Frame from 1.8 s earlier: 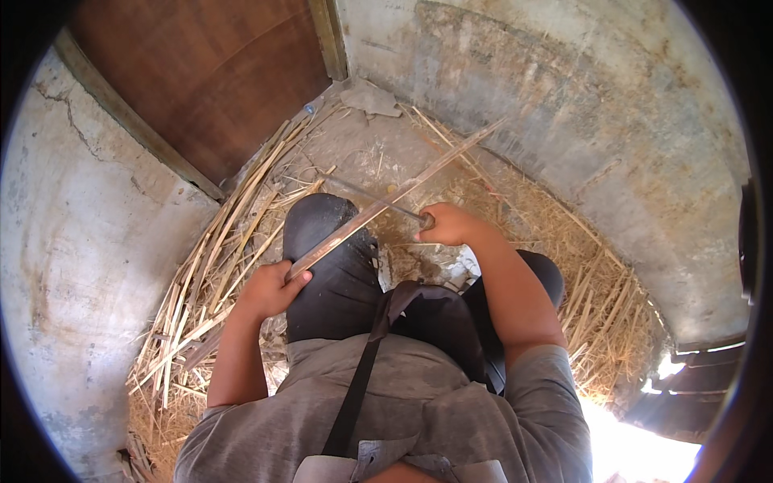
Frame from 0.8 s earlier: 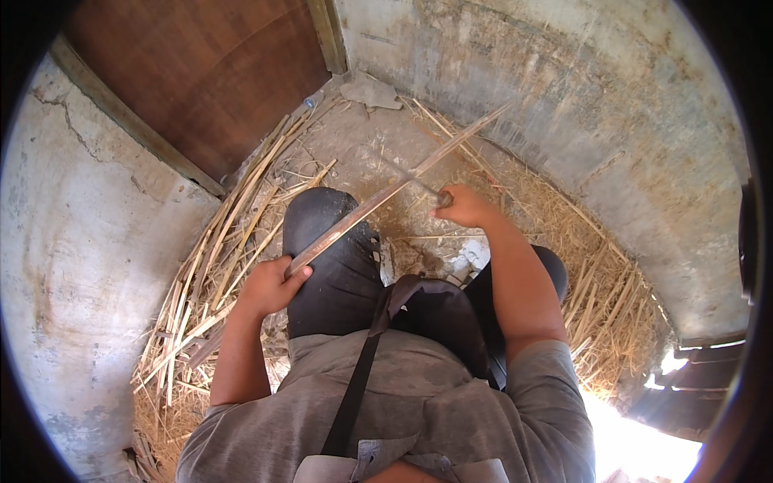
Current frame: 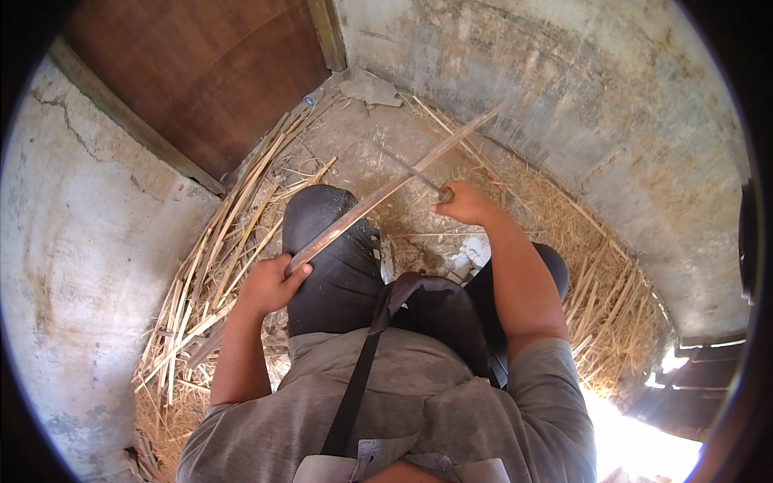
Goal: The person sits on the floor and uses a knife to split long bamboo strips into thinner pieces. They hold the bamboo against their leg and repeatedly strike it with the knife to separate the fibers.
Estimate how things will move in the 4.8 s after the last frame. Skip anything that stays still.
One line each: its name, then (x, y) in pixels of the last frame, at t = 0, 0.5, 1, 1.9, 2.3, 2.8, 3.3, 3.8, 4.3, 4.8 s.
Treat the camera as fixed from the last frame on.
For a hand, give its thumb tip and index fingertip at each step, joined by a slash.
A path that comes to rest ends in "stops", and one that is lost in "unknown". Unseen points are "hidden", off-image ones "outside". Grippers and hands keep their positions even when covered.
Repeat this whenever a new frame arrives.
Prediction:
long-bladed knife: (415, 173) (409, 189) (370, 211) (468, 169) (404, 191) (370, 210) (428, 173) (442, 163) (437, 167) (370, 206)
right hand: (433, 210)/(442, 192) (425, 224)/(432, 203) (415, 236)/(419, 209) (452, 190)/(464, 184) (420, 225)/(425, 201) (409, 244)/(412, 222) (434, 206)/(449, 193) (441, 202)/(454, 193) (437, 199)/(450, 191) (408, 241)/(411, 218)

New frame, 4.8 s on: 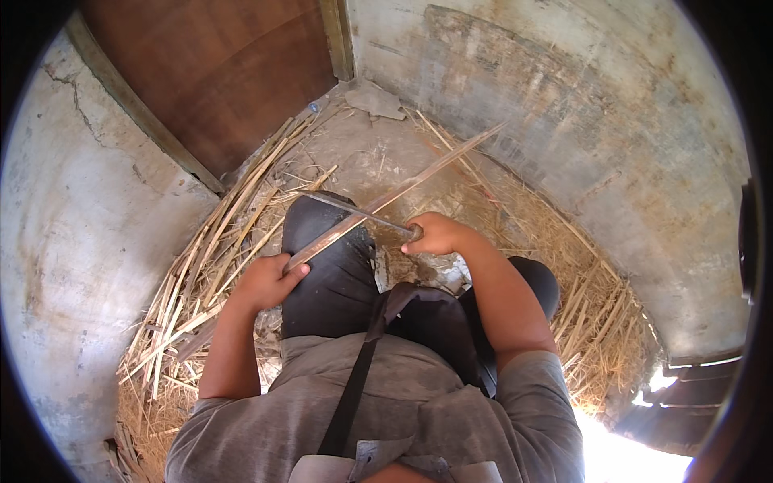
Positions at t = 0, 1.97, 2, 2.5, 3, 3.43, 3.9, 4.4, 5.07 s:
long-bladed knife: (368, 215) (380, 211) (372, 212) (424, 188) (396, 197) (422, 190) (411, 186) (405, 187) (379, 204)
right hand: (404, 252)/(407, 229) (408, 246)/(413, 225) (405, 251)/(408, 230) (428, 223)/(443, 213) (419, 237)/(427, 220) (425, 228)/(438, 214) (426, 226)/(437, 208) (423, 228)/(434, 210) (412, 243)/(417, 223)

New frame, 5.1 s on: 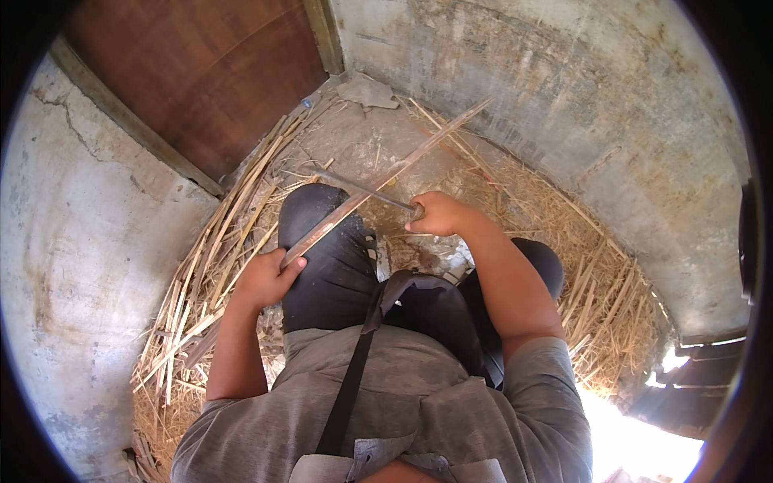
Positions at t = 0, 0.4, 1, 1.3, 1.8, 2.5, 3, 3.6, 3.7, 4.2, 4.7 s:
long-bladed knife: (373, 193) (387, 180) (423, 172) (402, 181) (356, 216) (354, 217) (412, 170) (409, 164) (409, 164) (365, 198) (392, 174)
right hand: (409, 230)/(414, 210) (417, 223)/(423, 203) (431, 206)/(442, 189) (417, 216)/(426, 197) (400, 244)/(402, 224) (398, 246)/(399, 226) (425, 207)/(438, 188) (427, 206)/(439, 189) (428, 206)/(441, 189) (406, 232)/(409, 212) (419, 216)/(427, 197)

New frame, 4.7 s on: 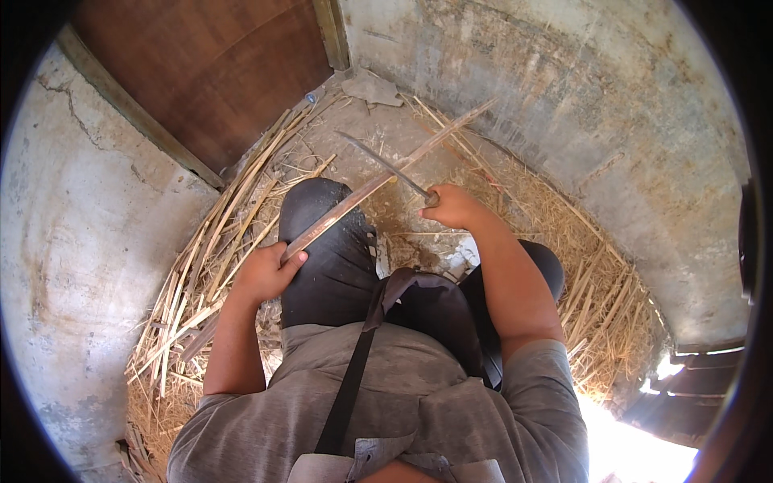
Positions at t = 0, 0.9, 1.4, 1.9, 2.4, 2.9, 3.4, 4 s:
long-bladed knife: (395, 171) (405, 174) (437, 165) (442, 165) (367, 206) (359, 209) (423, 169) (433, 166)
right hand: (420, 214)/(430, 195) (424, 213)/(434, 193) (438, 198)/(451, 187) (436, 195)/(450, 187) (408, 236)/(412, 217) (396, 242)/(401, 220) (431, 202)/(445, 188) (433, 200)/(447, 187)

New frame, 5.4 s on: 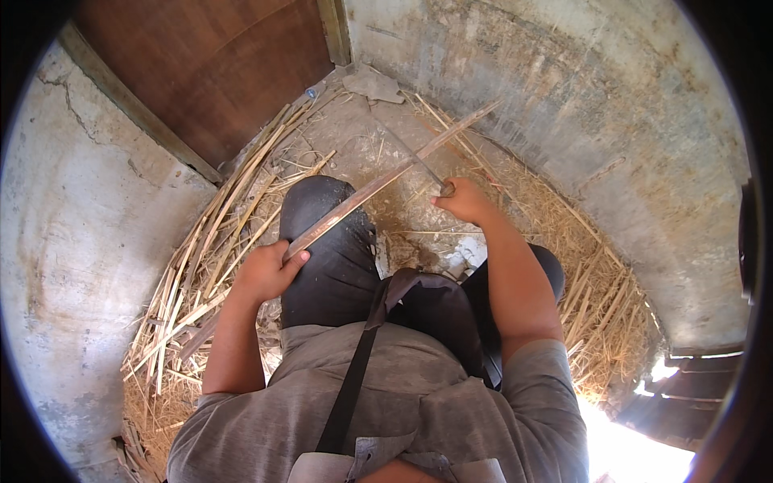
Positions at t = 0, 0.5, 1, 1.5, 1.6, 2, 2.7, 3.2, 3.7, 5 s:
long-bladed knife: (415, 158) (368, 189) (411, 160) (401, 163) (403, 164) (399, 164) (395, 168) (413, 163) (439, 160) (447, 161)
right hand: (430, 205)/(442, 189) (409, 227)/(414, 207) (428, 205)/(441, 188) (424, 209)/(436, 190) (424, 209)/(435, 190) (424, 209)/(435, 191) (421, 212)/(431, 195) (431, 206)/(441, 190) (440, 198)/(451, 182) (441, 195)/(455, 183)

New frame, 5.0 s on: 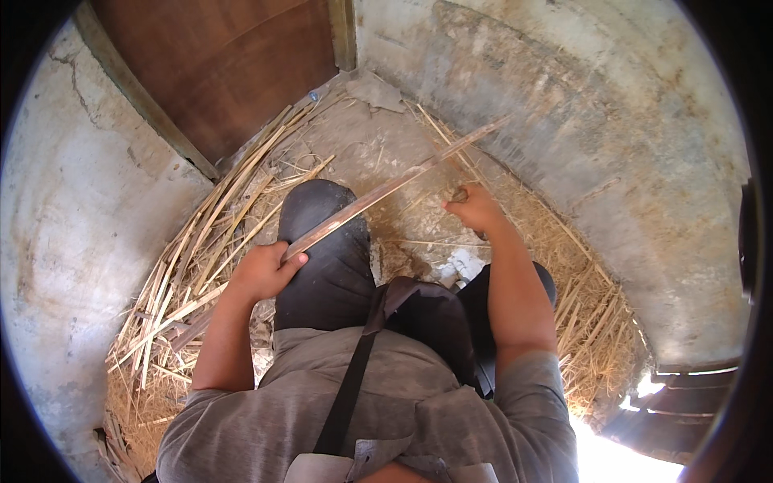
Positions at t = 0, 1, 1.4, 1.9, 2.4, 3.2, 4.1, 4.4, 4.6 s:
long-bladed knife: (447, 173) (361, 212) (416, 183) (434, 176) (367, 206) (366, 203) (403, 175) (412, 166) (390, 183)
right hand: (440, 206)/(453, 195) (404, 243)/(408, 221) (423, 221)/(435, 204) (431, 213)/(444, 199) (406, 238)/(412, 218) (404, 239)/(410, 218) (424, 220)/(435, 202) (426, 215)/(439, 198) (417, 227)/(426, 208)

